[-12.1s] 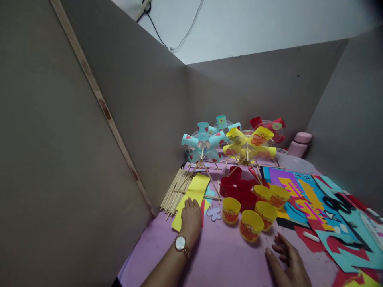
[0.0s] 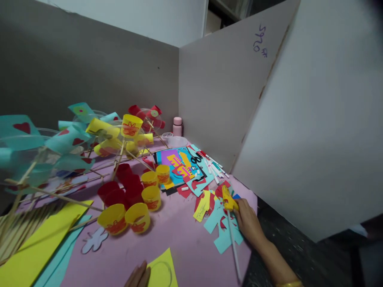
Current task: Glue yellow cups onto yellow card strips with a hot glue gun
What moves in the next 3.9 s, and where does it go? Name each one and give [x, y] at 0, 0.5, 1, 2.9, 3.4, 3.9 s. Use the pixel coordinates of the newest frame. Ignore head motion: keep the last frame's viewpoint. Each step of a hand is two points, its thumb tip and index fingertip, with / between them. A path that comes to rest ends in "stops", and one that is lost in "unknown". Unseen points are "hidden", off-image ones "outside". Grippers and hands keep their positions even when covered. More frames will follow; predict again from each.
yellow hot glue gun: [228, 199] [252, 187] [208, 246] hidden hidden [187, 280]
right hand: [235, 209]/[231, 204] [253, 194]/[248, 191] [205, 270]/[200, 259] unknown

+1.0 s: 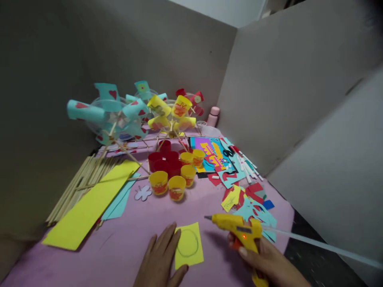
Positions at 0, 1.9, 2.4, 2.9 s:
yellow hot glue gun: [241, 230] hidden hidden [207, 248]
left hand: [178, 261]/[180, 232] [187, 263]/[178, 234] [188, 266]/[178, 234] [189, 265]/[178, 235]

